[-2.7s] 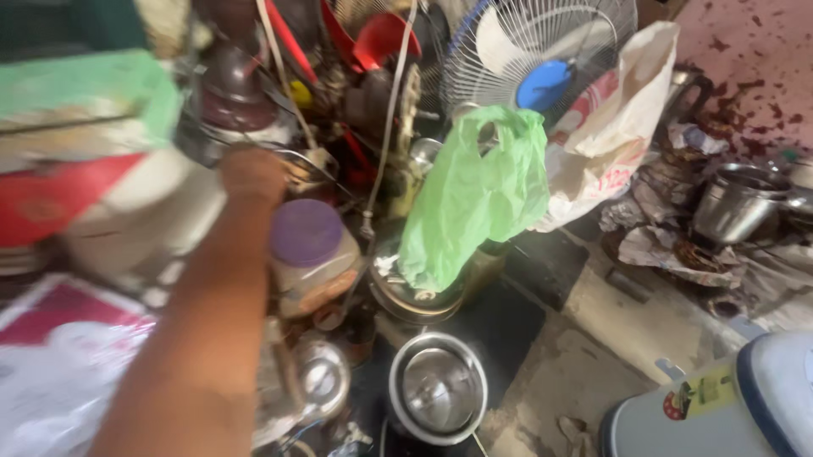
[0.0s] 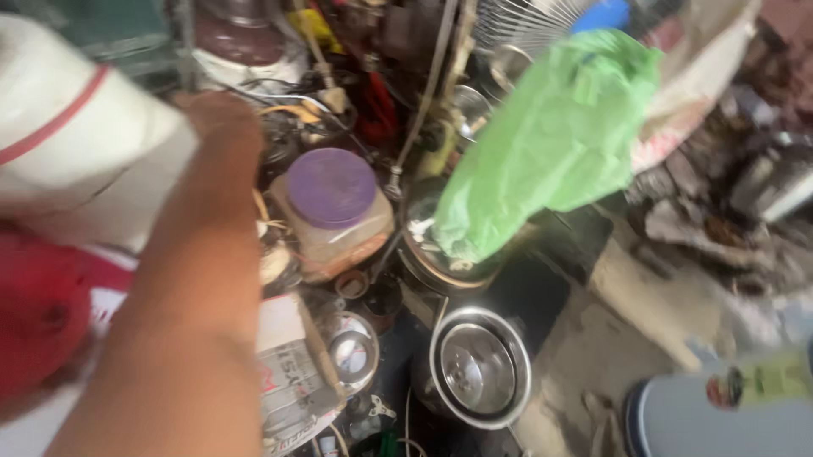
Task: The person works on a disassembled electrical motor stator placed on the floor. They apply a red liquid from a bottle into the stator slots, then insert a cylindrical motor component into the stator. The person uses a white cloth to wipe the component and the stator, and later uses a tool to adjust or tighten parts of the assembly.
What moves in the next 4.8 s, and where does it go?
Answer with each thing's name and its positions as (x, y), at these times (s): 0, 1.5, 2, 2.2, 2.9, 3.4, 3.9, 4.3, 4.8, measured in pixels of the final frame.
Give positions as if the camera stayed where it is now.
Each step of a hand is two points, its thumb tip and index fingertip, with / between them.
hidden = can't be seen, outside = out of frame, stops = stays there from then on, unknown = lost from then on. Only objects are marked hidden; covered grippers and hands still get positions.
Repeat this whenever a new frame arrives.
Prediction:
left hand: (250, 123)/(233, 108) (281, 133)/(281, 137) (236, 68)/(232, 70) (288, 32)/(292, 34) unknown

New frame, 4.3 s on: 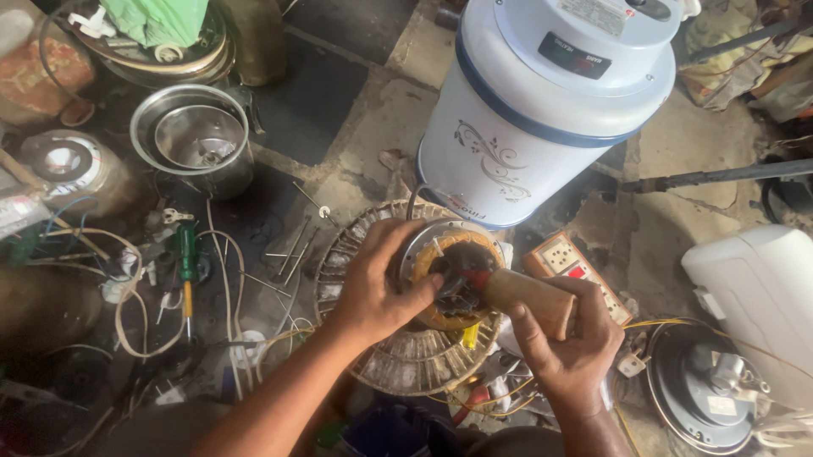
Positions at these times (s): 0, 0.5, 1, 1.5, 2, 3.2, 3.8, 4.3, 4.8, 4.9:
oil bottle with red nozzle: (521, 297) (519, 306) (522, 307) (522, 306) (513, 300) (514, 298) (771, 414) (765, 431) (739, 412) (725, 405)
left hand: (438, 282)/(424, 225) (434, 285)/(423, 225) (434, 285)/(422, 226) (433, 287)/(424, 229) (432, 275)/(414, 223) (433, 273)/(414, 223) (412, 273)/(394, 249) outside/(519, 445) outside/(510, 440) outside/(503, 442)
right hand: (517, 306)/(551, 285) (509, 312)/(547, 289) (509, 314)/(547, 290) (509, 314)/(547, 289) (502, 311)/(543, 283) (511, 306)/(540, 282) outside/(748, 399) outside/(756, 412) (791, 443)/(724, 403) (782, 437)/(717, 400)

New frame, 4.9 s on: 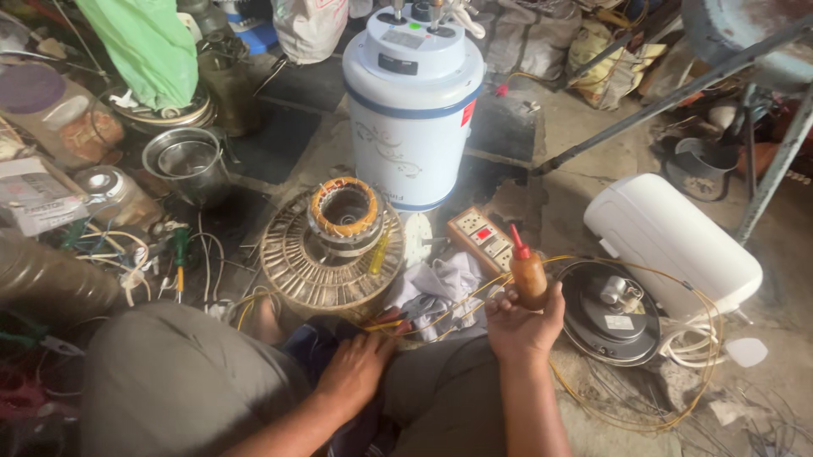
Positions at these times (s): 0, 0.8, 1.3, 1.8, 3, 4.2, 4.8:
oil bottle with red nozzle: (528, 275) (355, 308) (265, 213) (277, 213) (214, 216) stops
motor rotor with white end cap: (417, 236) (417, 236) (417, 236) (417, 236) (350, 280) (237, 244) (234, 246)
left hand: (377, 362)/(391, 339) (374, 330)/(366, 298) (292, 226)/(272, 208) (299, 229)/(281, 206) (308, 308)/(295, 238) (156, 236)/(181, 211) (134, 246)/(174, 208)
right hand: (564, 287)/(525, 274) (387, 326)/(354, 310) (445, 261)/(449, 256) (437, 235)/(430, 250) (364, 244)/(318, 235) (272, 267)/(293, 227) (281, 242)/(299, 222)

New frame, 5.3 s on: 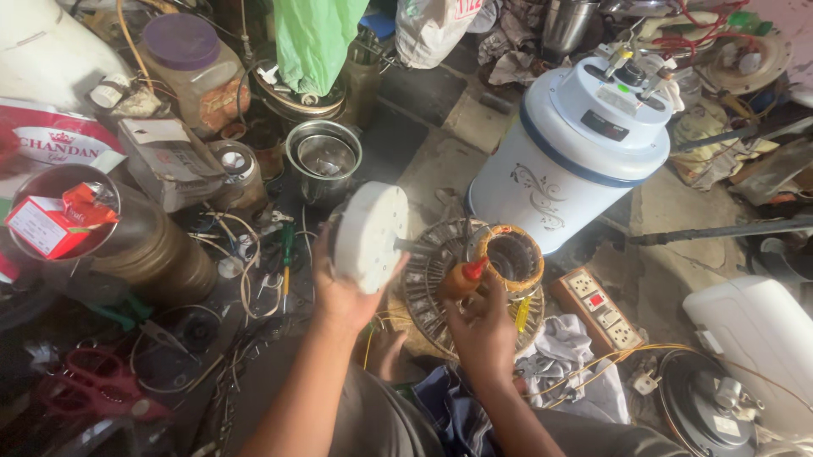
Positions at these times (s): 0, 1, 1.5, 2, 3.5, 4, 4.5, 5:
motor rotor with white end cap: (366, 237) (463, 277) (405, 258) (359, 242) (350, 238) (357, 237) (354, 236) (348, 239)
left hand: (322, 233)/(366, 214) (452, 268)/(443, 243) unknown
right hand: (446, 305)/(489, 272) (505, 295)/(476, 263) (592, 302)/(541, 269) (600, 296)/(534, 260) (557, 381)/(552, 372) (654, 402)/(705, 378) (628, 395)/(683, 376) (628, 394)/(677, 374)

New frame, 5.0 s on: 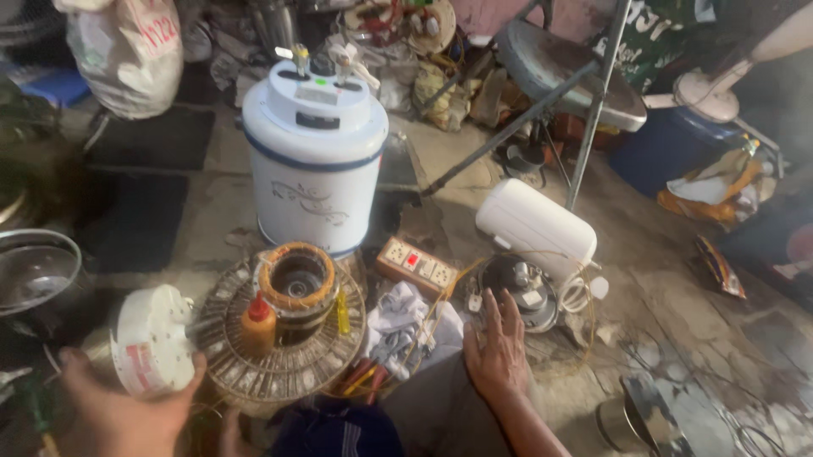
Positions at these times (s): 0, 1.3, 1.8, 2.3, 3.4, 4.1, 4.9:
motor rotor with white end cap: (146, 343) (156, 339) (165, 337) (172, 334) (179, 339) (147, 333) (176, 342)
left hand: (66, 358)/(122, 340) (81, 342)/(121, 329) (93, 341)/(112, 331) (131, 337)/(108, 324) (112, 340)/(131, 332) (69, 339)/(112, 317) (136, 342)/(131, 315)
right hand: (468, 329)/(490, 292) (464, 323)/(482, 292) (461, 329)/(474, 298) (295, 364)/(309, 309) (806, 215)/(807, 180) (531, 352)/(526, 346) (262, 353)/(290, 333)

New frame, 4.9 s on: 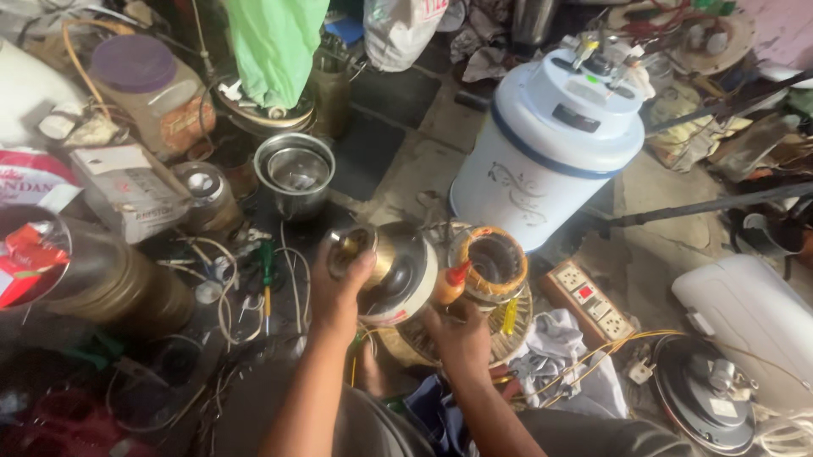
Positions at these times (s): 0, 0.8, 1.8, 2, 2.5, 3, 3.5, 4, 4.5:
oil bottle with red nozzle: (450, 286) (511, 310) (497, 317) (488, 313) (470, 309) (472, 308) (471, 309) (474, 309) (679, 385)
motor rotor with white end cap: (385, 270) (387, 277) (421, 306) (420, 306) (420, 304) (420, 304) (416, 304) stops
left hand: (365, 258)/(359, 233) (383, 256)/(375, 242) (423, 278)/(417, 266) (425, 281)/(415, 268) (420, 278)/(414, 268) (423, 280)/(412, 266) (420, 280)/(415, 267) (424, 280)/(416, 265) (409, 272)/(393, 260)
right hand: (424, 310)/(448, 304) (503, 325)/(513, 303) (526, 299)/(530, 294) (508, 293)/(521, 292) (492, 290)/(505, 286) (491, 291)/(508, 286) (491, 290)/(509, 287) (493, 289)/(511, 288) (723, 403)/(681, 367)

